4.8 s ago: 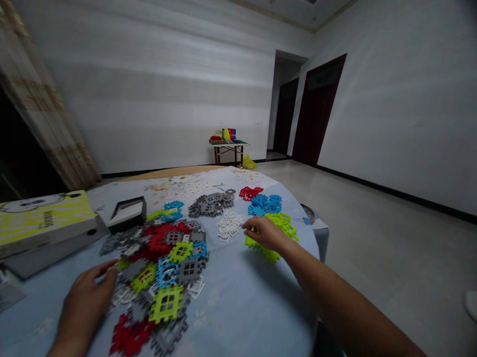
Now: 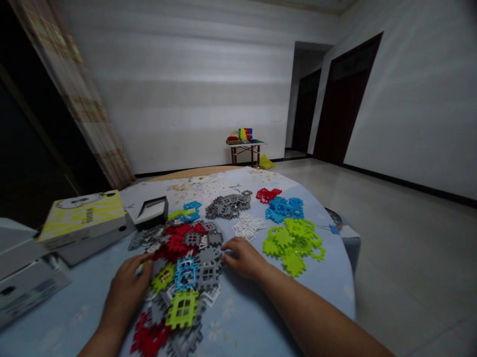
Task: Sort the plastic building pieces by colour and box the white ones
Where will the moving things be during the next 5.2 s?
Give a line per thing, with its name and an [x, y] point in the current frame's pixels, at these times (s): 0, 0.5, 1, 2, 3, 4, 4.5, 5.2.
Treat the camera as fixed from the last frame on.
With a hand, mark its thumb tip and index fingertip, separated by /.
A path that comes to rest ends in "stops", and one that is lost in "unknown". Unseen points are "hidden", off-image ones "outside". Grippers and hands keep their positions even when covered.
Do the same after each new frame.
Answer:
grey window tile: [209, 275] [210, 274] [216, 244] hidden hidden hidden hidden hidden
white window piece: hidden hidden hidden [203, 243] [203, 243] [207, 242] [207, 241] [239, 232]
right hand: [224, 258]/[220, 251] [214, 293]/[207, 266] [225, 254]/[220, 237] [211, 243]/[207, 234] [210, 273]/[205, 250] [208, 241]/[210, 234] [211, 248]/[210, 237] [243, 231]/[239, 221]

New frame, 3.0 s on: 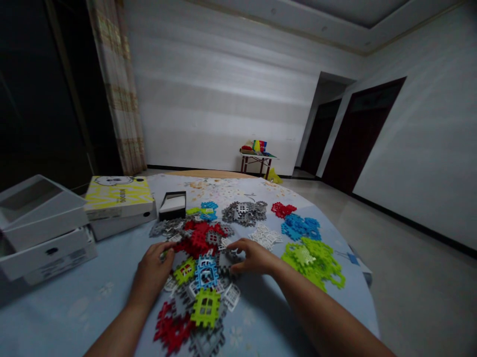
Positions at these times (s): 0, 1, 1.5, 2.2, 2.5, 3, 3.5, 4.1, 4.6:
white window piece: [224, 243] [224, 243] [226, 242] [259, 239] hidden hidden hidden hidden hidden
white window piece: hidden hidden hidden hidden [228, 242] [227, 241] [227, 243] [259, 239] hidden
right hand: [231, 274]/[226, 250] [227, 243]/[228, 235] [230, 250]/[229, 238] [263, 239]/[259, 228] [241, 255]/[236, 247] [226, 247]/[220, 241] [236, 242]/[230, 241] [260, 235]/[254, 228] [223, 256]/[220, 256]

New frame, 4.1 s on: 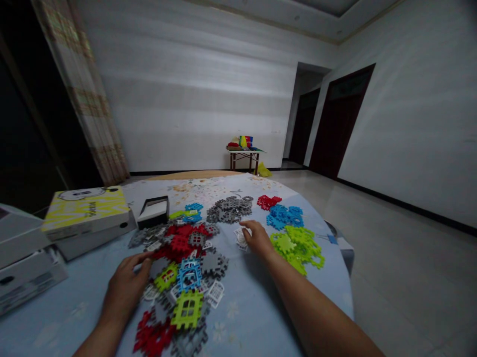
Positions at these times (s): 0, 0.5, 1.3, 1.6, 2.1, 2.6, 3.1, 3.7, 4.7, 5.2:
grey window tile: [197, 239] [197, 239] [197, 239] [197, 239] [199, 239] [212, 218] [220, 213] hidden hidden hidden
grey building piece: hidden hidden hidden hidden hidden hidden [212, 231] [212, 231] [212, 219] hidden
right hand: [244, 231]/[238, 225] [206, 258]/[204, 258] [245, 234]/[244, 227] [238, 248]/[235, 240] [206, 250]/[203, 243] [214, 230]/[211, 230] [223, 216]/[222, 210] [219, 236]/[213, 236] [214, 227]/[212, 223] [209, 238]/[207, 238]

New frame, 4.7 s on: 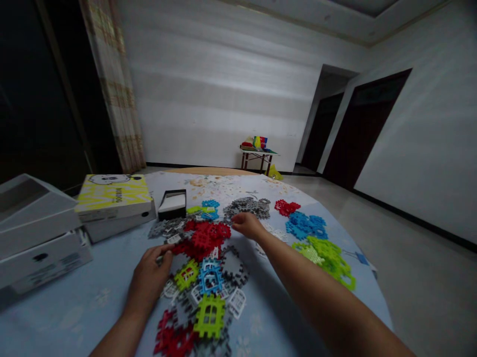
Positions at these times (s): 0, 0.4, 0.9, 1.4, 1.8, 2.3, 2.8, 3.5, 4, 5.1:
red window tile: [223, 232] [223, 230] [260, 213] hidden hidden hidden hidden hidden hidden hidden
red toothed tile: hidden hidden hidden hidden [206, 236] [202, 239] [221, 228] [283, 206] hidden hidden
red openwork tile: hidden hidden hidden hidden hidden hidden hidden hidden [214, 234] [263, 212]
right hand: [233, 226]/[231, 222] [227, 237]/[224, 237] [264, 214]/[263, 216] unknown

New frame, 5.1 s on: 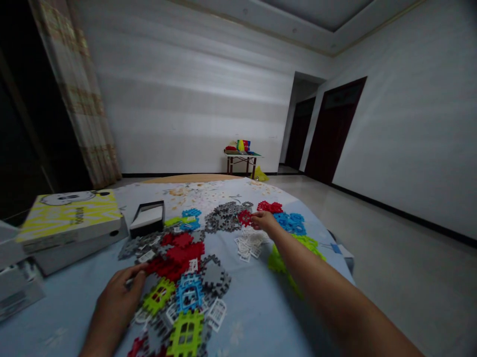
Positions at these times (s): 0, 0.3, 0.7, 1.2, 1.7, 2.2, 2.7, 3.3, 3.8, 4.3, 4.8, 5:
red openwork tile: [244, 217] [267, 209] hidden hidden hidden hidden hidden hidden hidden hidden hidden hidden
solid red toothed tile: hidden hidden [182, 254] [180, 258] [182, 250] [225, 232] hidden hidden hidden hidden hidden hidden
blue openwork tile: [189, 295] [189, 295] [189, 295] [189, 295] [189, 295] [189, 295] [189, 295] [191, 291] [205, 284] [283, 216] hidden hidden
right hand: [248, 218]/[249, 217] [264, 210]/[265, 208] [230, 235]/[227, 232] [186, 263]/[187, 250] [189, 255]/[183, 254] [233, 232]/[230, 232] unknown

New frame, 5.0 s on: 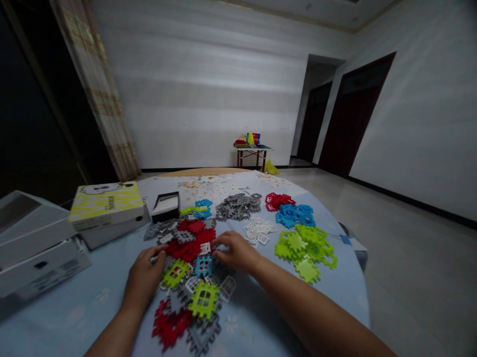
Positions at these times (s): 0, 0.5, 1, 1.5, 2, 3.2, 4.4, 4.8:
blue window tile: [203, 265] [204, 262] [284, 215] [281, 223] [286, 209] hidden hidden hidden
white window piece: hidden hidden hidden hidden [204, 268] hidden hidden [222, 260]
left hand: [165, 251]/[168, 247] [166, 250]/[168, 247] [165, 249]/[168, 246] [165, 250]/[166, 247] [165, 251]/[167, 247] [231, 301]/[237, 280] [229, 258]/[225, 261] [222, 268]/[220, 266]
right hand: [216, 255]/[211, 246] [212, 272]/[208, 270] [286, 212]/[281, 211] [277, 233]/[278, 223] [287, 214]/[288, 203] [249, 258]/[243, 257] stops

